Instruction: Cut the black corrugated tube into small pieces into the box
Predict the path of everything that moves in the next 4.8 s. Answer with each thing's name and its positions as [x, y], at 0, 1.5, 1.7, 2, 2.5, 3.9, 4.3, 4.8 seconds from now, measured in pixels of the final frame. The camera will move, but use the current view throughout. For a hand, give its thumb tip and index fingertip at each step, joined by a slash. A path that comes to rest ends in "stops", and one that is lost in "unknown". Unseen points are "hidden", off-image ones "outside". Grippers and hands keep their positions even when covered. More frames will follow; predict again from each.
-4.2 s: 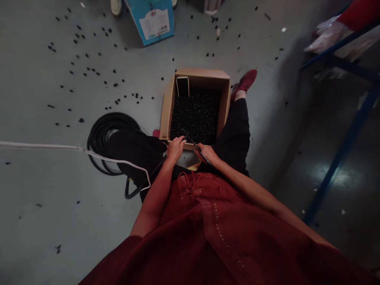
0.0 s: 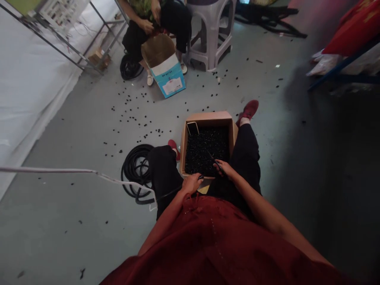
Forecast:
large black scissors: hidden [225, 159] [225, 159] [224, 159] [218, 173] [215, 179] [215, 182] [222, 176]
coiled black corrugated tube: [138, 170] [144, 169] [145, 169] [143, 171] [142, 176] [147, 179] stops
left hand: [203, 181]/[202, 178] [204, 169]/[204, 163] [203, 167]/[203, 160] [203, 165]/[203, 161] [201, 165]/[202, 160] [203, 172]/[205, 167] [202, 173]/[204, 169] [202, 175]/[202, 170]

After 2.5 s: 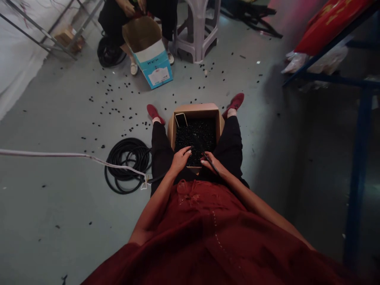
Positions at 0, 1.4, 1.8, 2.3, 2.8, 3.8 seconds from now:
large black scissors: [206, 158] [203, 165] [204, 167] [210, 161] [210, 167] [210, 168]
coiled black corrugated tube: [128, 164] [134, 167] [134, 167] stops
left hand: [189, 151]/[191, 147] [192, 158]/[194, 154] [191, 160]/[193, 156] [191, 161]/[191, 157] [194, 159]/[195, 155] [194, 160]/[194, 158]
right hand: [201, 162]/[202, 155] [205, 171]/[203, 167] [203, 173]/[204, 168] [211, 171]/[209, 166] [207, 177]/[209, 169] [206, 177]/[209, 169]

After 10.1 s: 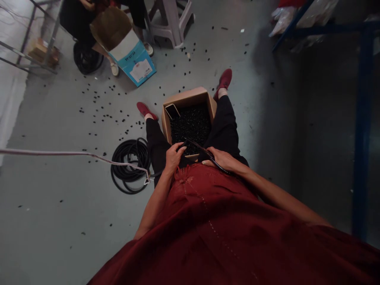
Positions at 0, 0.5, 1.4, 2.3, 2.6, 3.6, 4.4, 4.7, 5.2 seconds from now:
right hand: [203, 162]/[206, 155] [202, 162]/[205, 154] [201, 157]/[203, 155] [205, 154]/[208, 153] [206, 155]/[208, 150] [200, 160]/[203, 152] stops

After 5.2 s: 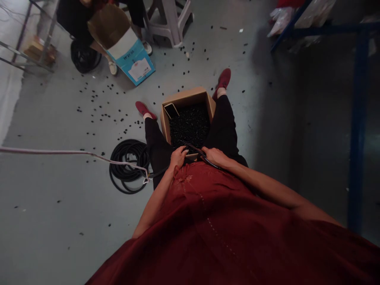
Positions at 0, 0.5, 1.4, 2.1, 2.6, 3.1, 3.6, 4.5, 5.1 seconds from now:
left hand: [187, 151]/[189, 147] [187, 151]/[189, 148] [184, 150]/[185, 147] [183, 149]/[185, 146] [183, 146]/[184, 144] [185, 146]/[185, 143] [185, 146]/[185, 143] [184, 147]/[183, 144] [181, 146]/[182, 143]

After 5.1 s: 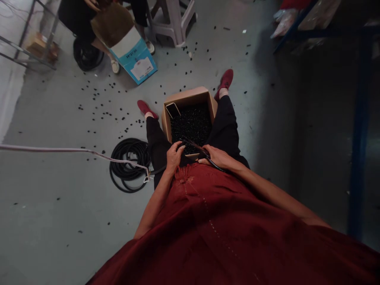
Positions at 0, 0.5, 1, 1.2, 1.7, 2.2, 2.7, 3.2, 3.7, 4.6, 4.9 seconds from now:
left hand: [183, 146]/[183, 143] [186, 146]/[186, 144] [188, 148]/[188, 145] [188, 148]/[189, 146] [189, 149]/[189, 146] [188, 151]/[188, 146] [183, 149]/[184, 145] [184, 145]/[185, 143] [187, 145]/[187, 144] [189, 147]/[190, 148] [188, 148]/[189, 147]

